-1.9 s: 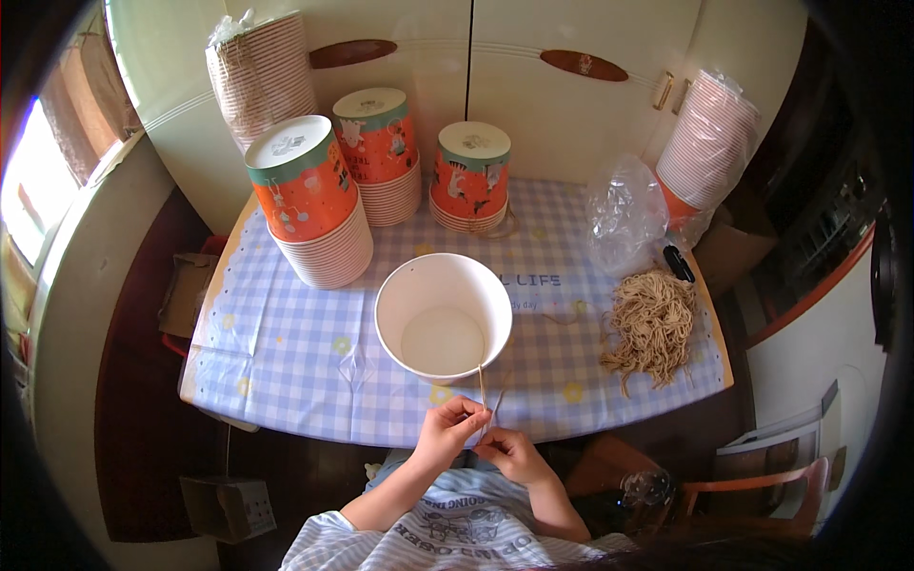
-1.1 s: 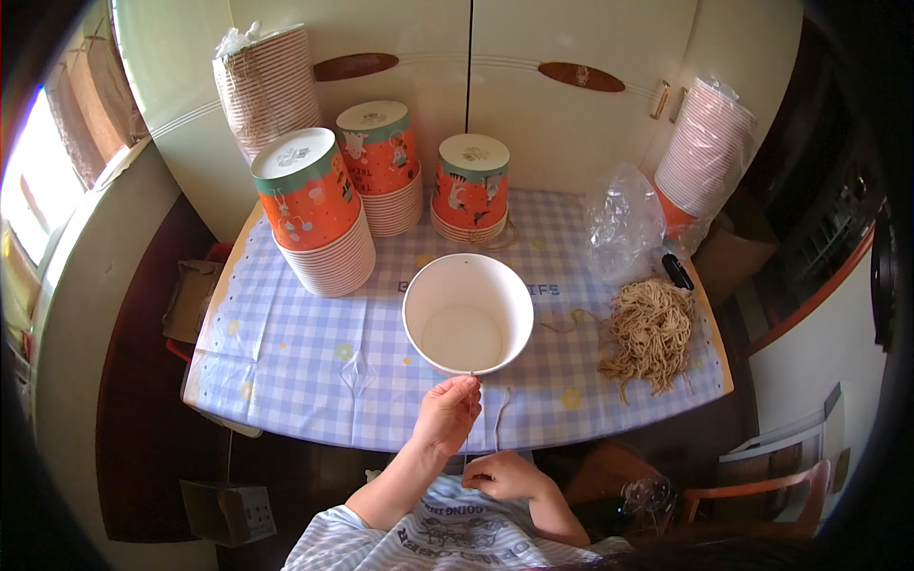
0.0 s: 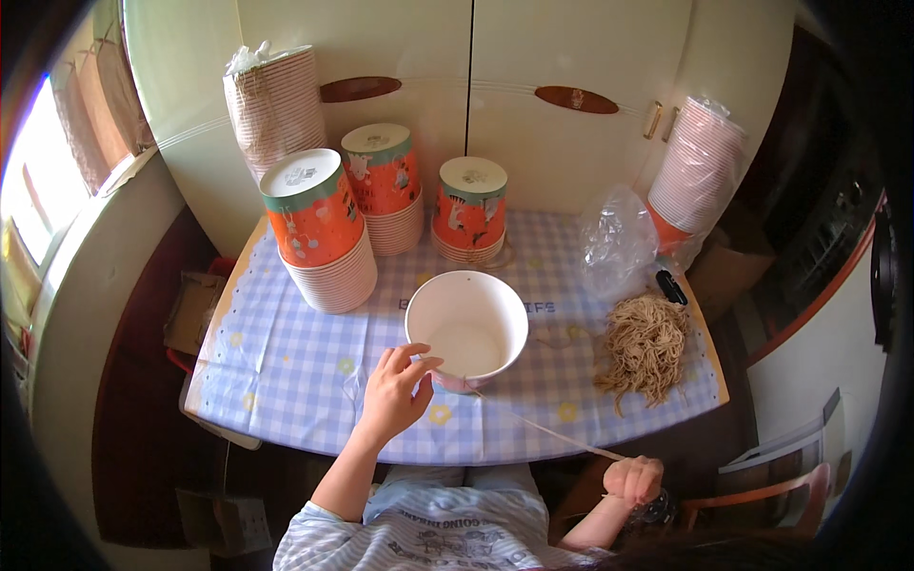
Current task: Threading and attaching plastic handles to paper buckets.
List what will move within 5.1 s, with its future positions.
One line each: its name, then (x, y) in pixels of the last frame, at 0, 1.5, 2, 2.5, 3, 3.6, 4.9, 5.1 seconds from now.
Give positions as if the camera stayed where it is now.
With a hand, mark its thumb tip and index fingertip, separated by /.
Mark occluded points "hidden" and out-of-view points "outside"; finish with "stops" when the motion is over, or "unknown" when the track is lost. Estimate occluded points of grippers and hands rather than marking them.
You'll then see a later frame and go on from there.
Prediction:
orange paper bucket with white interior: (466, 330) (442, 383) (432, 405) (414, 420) (403, 423) (400, 424) (455, 415) (457, 405)
beige twine handle: (568, 440) (490, 351) (477, 404) (456, 442) (441, 449) (438, 448) (482, 445) (486, 427)
left hand: (424, 376)/(437, 362) (371, 390)/(381, 396) (356, 403)/(372, 407) (334, 427)/(354, 422) (325, 426)/(342, 423) (324, 426)/(339, 424) (378, 397)/(400, 400) (405, 384)/(422, 385)
right hand: (647, 494)/(636, 497) (562, 213)/(531, 238) (527, 327)/(515, 329) (502, 387)/(501, 383) (476, 392)/(480, 389) (465, 390)/(470, 385) (527, 396)/(514, 395) (525, 392)/(518, 389)

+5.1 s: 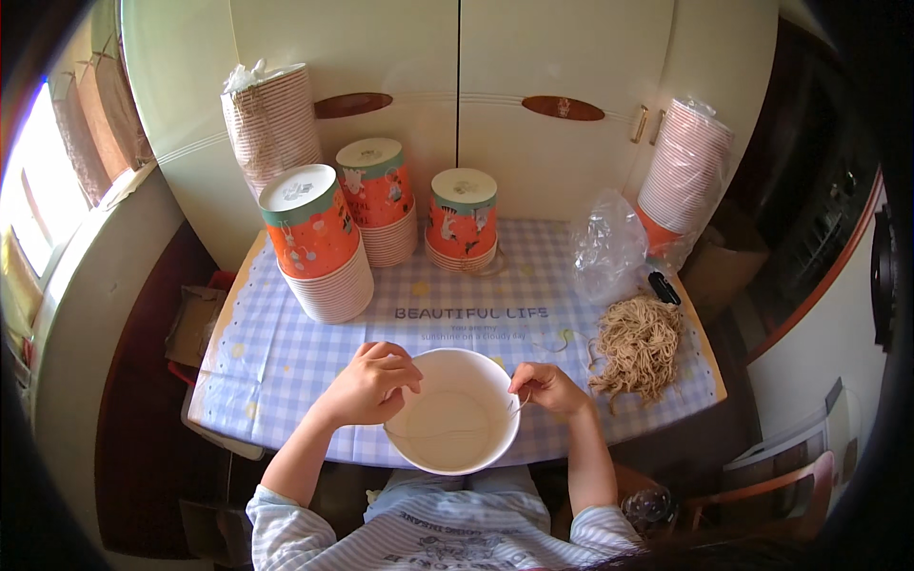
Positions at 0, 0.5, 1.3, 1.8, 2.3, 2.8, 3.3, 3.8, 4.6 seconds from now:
beige twine handle: (478, 430) (503, 412) (501, 406) (489, 422) (492, 430) (491, 416) (493, 404) (491, 396) (493, 388)
left hand: (397, 390)/(414, 390) (501, 414)/(495, 412) (497, 409)/(494, 404) (487, 395)/(489, 398) (488, 365)/(491, 371) (501, 362)/(501, 367) (503, 362)/(504, 362) (516, 384)/(519, 382) (517, 382)/(518, 390)
right hand: (515, 395)/(507, 391) (510, 397)/(505, 393) (511, 402)/(508, 397) (512, 422)/(505, 407) (505, 423)/(505, 415) (512, 441)/(505, 423) (512, 408)/(508, 402) (520, 390)/(519, 378) (518, 386)/(520, 370)

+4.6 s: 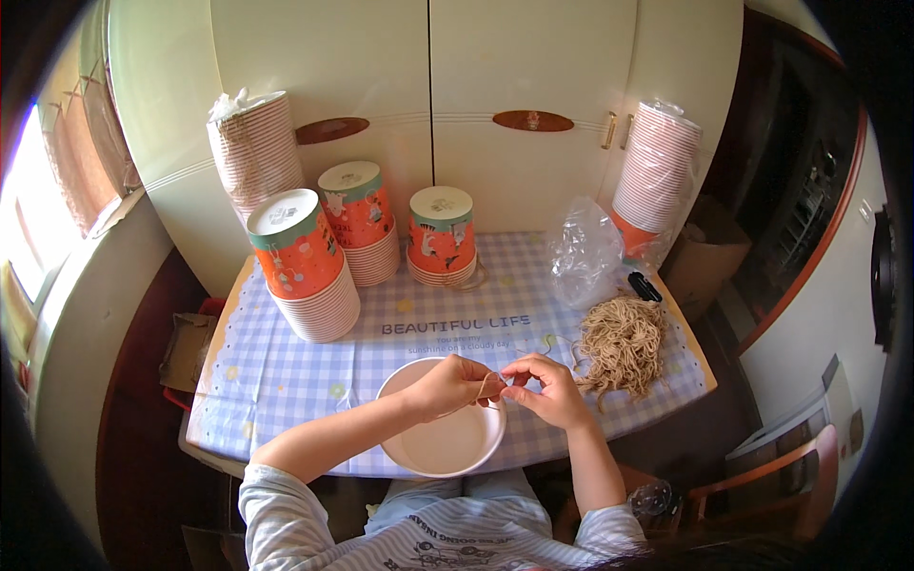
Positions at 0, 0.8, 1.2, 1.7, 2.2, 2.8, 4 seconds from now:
beige twine handle: (480, 393) (477, 395) (482, 403) (486, 411) (488, 407) (491, 412) (496, 405)
left hand: (502, 385)/(505, 393) (496, 384)/(497, 386) (501, 394)/(495, 391) (505, 402)/(487, 389) (484, 405)/(483, 393) (490, 399)/(489, 395) (497, 394)/(499, 387)
right hand: (504, 389)/(504, 374) (495, 422)/(502, 417) (501, 402)/(508, 388) (501, 398)/(504, 383) (504, 397)/(505, 389) (506, 398)/(509, 390) (506, 396)/(516, 386)

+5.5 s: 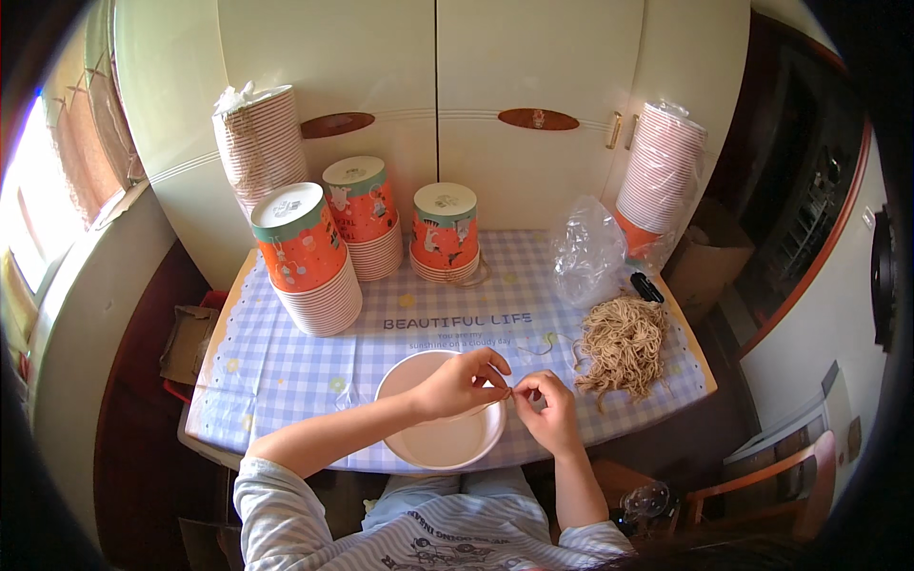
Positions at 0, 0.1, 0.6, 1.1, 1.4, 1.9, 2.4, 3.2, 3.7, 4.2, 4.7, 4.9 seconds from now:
beige twine handle: (496, 401) (496, 402) (493, 407) (494, 403) (496, 412) (490, 405) (487, 408) (496, 403) (501, 409) (496, 421) stops
left hand: (503, 394)/(505, 374) (502, 393)/(504, 374) (503, 396)/(505, 376) (496, 399)/(506, 377) (502, 405)/(510, 386) (505, 391)/(505, 371) (493, 393)/(495, 384) (504, 393)/(505, 387) (503, 398)/(507, 393) (499, 400)/(503, 393) stops
right hand: (516, 395)/(519, 386) (514, 398)/(518, 390) (511, 403)/(513, 391) (512, 396)/(516, 389) (515, 392)/(520, 386) (513, 392)/(513, 386) (511, 393)/(510, 389) (514, 395)/(514, 393) (526, 390)/(520, 393) (523, 393)/(515, 397) (509, 404)/(505, 407) (509, 405)/(505, 408)

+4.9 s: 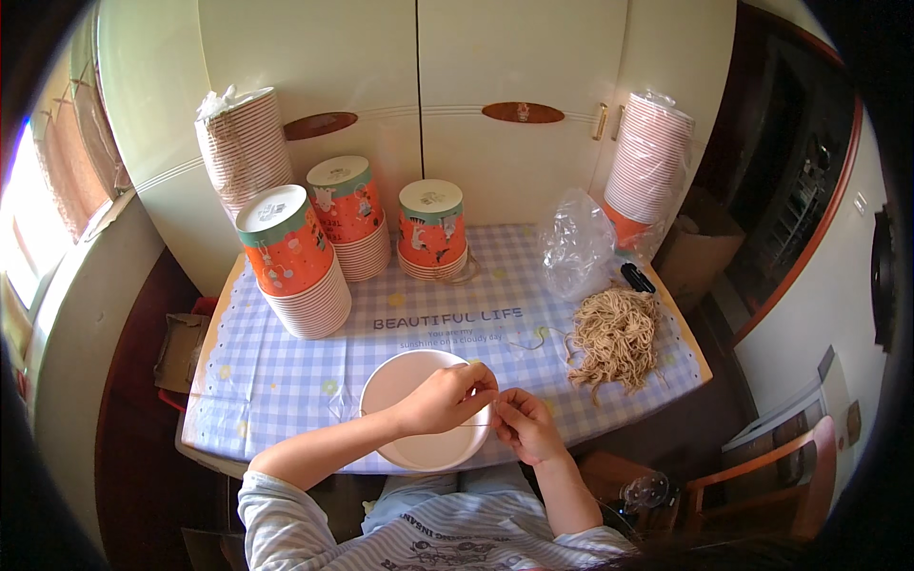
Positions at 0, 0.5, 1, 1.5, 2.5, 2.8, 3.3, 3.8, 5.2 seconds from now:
orange paper bucket with white interior: (426, 411) (426, 411) (426, 411) (426, 411) (426, 411) (424, 402) (418, 371) stops
beige twine handle: (486, 424) (485, 421) (480, 424) (483, 421) (482, 421) (465, 426) (417, 408) (408, 413) (398, 418)
left hand: (490, 395)/(487, 390) (485, 405)/(484, 399) (487, 402)/(490, 397) (490, 399)/(486, 392) (467, 447)/(461, 406) (424, 472)/(428, 448) (367, 416)/(382, 399) (431, 458)/(440, 446) (417, 469)/(426, 459)
right hand: (501, 402)/(496, 405) (504, 399)/(502, 400) (500, 402)/(497, 404) (490, 407)/(494, 396) (524, 409)/(526, 398) (499, 429)/(500, 421) (458, 443)/(458, 439) (467, 439)/(464, 431) (469, 409)/(471, 417)

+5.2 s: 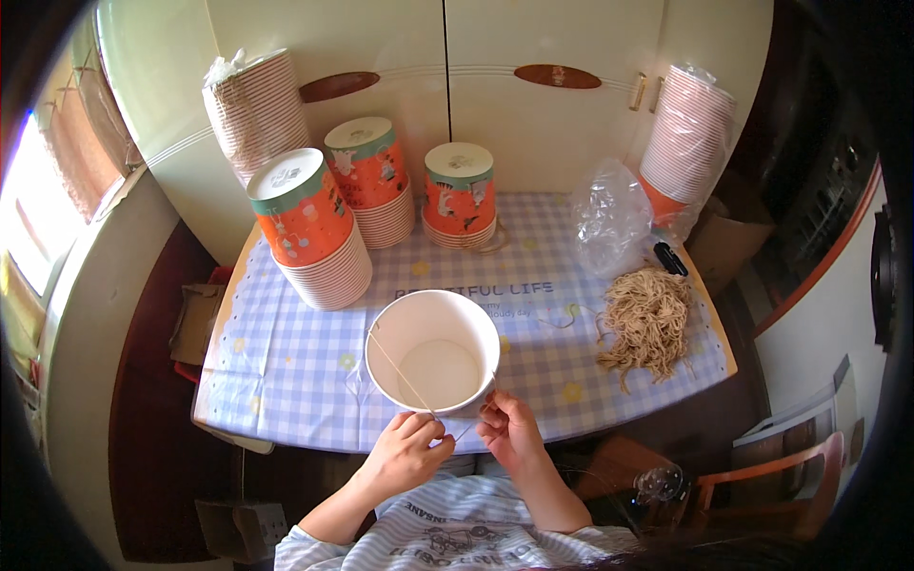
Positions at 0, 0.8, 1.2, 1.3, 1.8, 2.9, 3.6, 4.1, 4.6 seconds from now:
orange paper bucket with white interior: (433, 353) (430, 355) (432, 354) (435, 352) (435, 352) (435, 352) (427, 362) (431, 360) (422, 385)
beige twine handle: (420, 398) (388, 395) (387, 395) (388, 394) (387, 390) (387, 389) (408, 367) (495, 309) (463, 306)
left hand: (438, 453)/(448, 443) (463, 433)/(465, 411) (467, 425)/(466, 419) (471, 425)/(469, 421) (472, 423)/(469, 425) (474, 435)/(467, 434) (428, 433)/(444, 415) (403, 407)/(404, 393) (361, 374)/(367, 368)
right hand: (496, 391)/(497, 399) (477, 407)/(471, 405) (477, 408)/(473, 409) (481, 406)/(478, 408) (475, 408)/(474, 405) (478, 399)/(480, 400) (445, 439)/(455, 395) (532, 336)/(519, 318) (525, 314)/(528, 318)

